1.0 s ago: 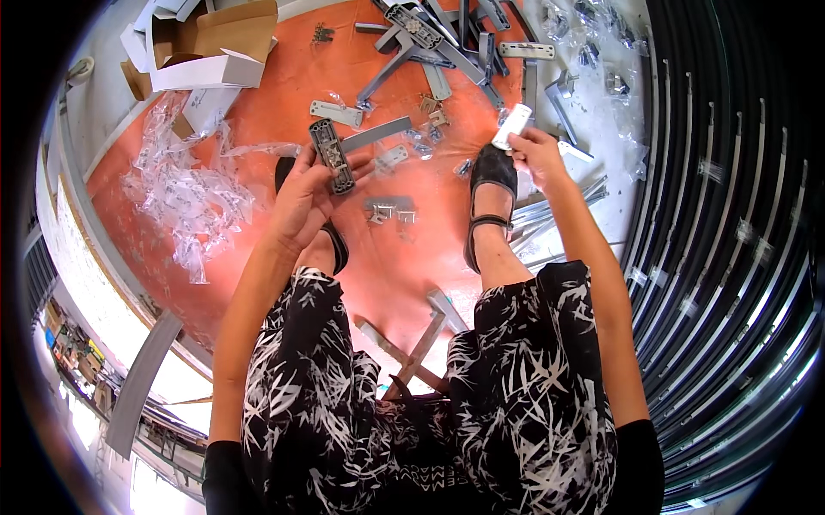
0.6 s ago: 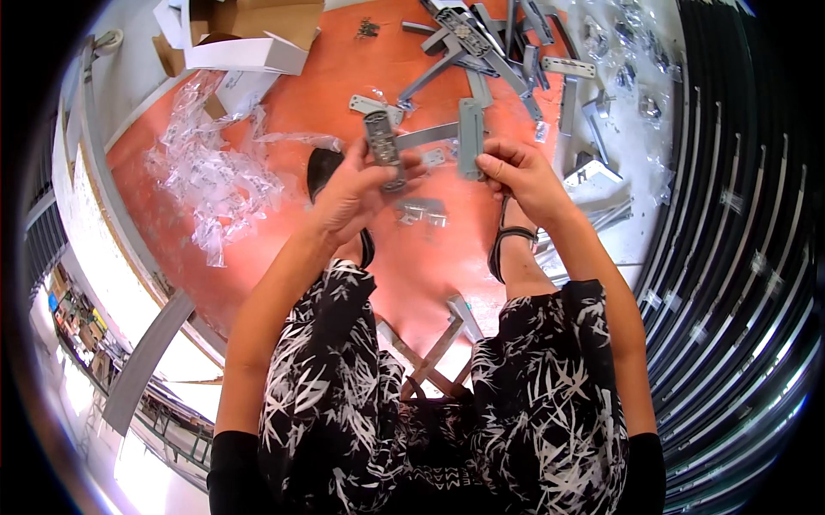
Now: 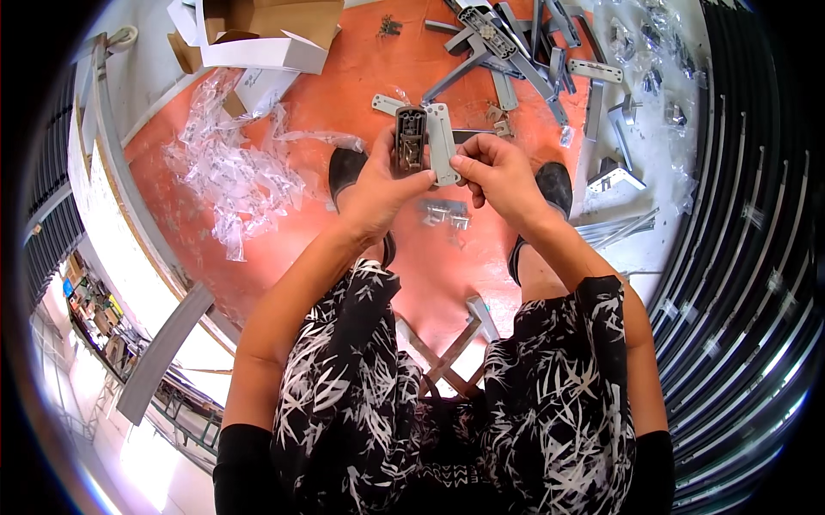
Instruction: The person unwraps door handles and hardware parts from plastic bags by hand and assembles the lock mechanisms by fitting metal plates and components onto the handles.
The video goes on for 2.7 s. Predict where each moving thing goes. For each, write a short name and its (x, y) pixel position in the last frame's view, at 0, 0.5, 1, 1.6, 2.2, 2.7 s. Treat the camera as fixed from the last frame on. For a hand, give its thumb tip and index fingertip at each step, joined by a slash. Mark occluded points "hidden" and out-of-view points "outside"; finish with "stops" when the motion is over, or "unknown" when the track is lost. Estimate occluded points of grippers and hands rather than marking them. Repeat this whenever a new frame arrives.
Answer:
gray door handle with exposed lock mechanism: (410, 142) (400, 141) (401, 139) (400, 131) (422, 146) (436, 155)
gray metal cover plate: (441, 143) (433, 142) (445, 145) (441, 201) (446, 172) (456, 182)
left hand: (431, 174)/(418, 129) (429, 174)/(410, 131) (428, 173)/(418, 133) (417, 176)/(419, 120) (441, 194)/(425, 124) (451, 200)/(442, 134)
right hand: (453, 159)/(456, 163) (450, 171)/(462, 178) (450, 173)/(451, 201) (451, 230)/(460, 255) (450, 187)/(451, 151) (457, 195)/(460, 159)

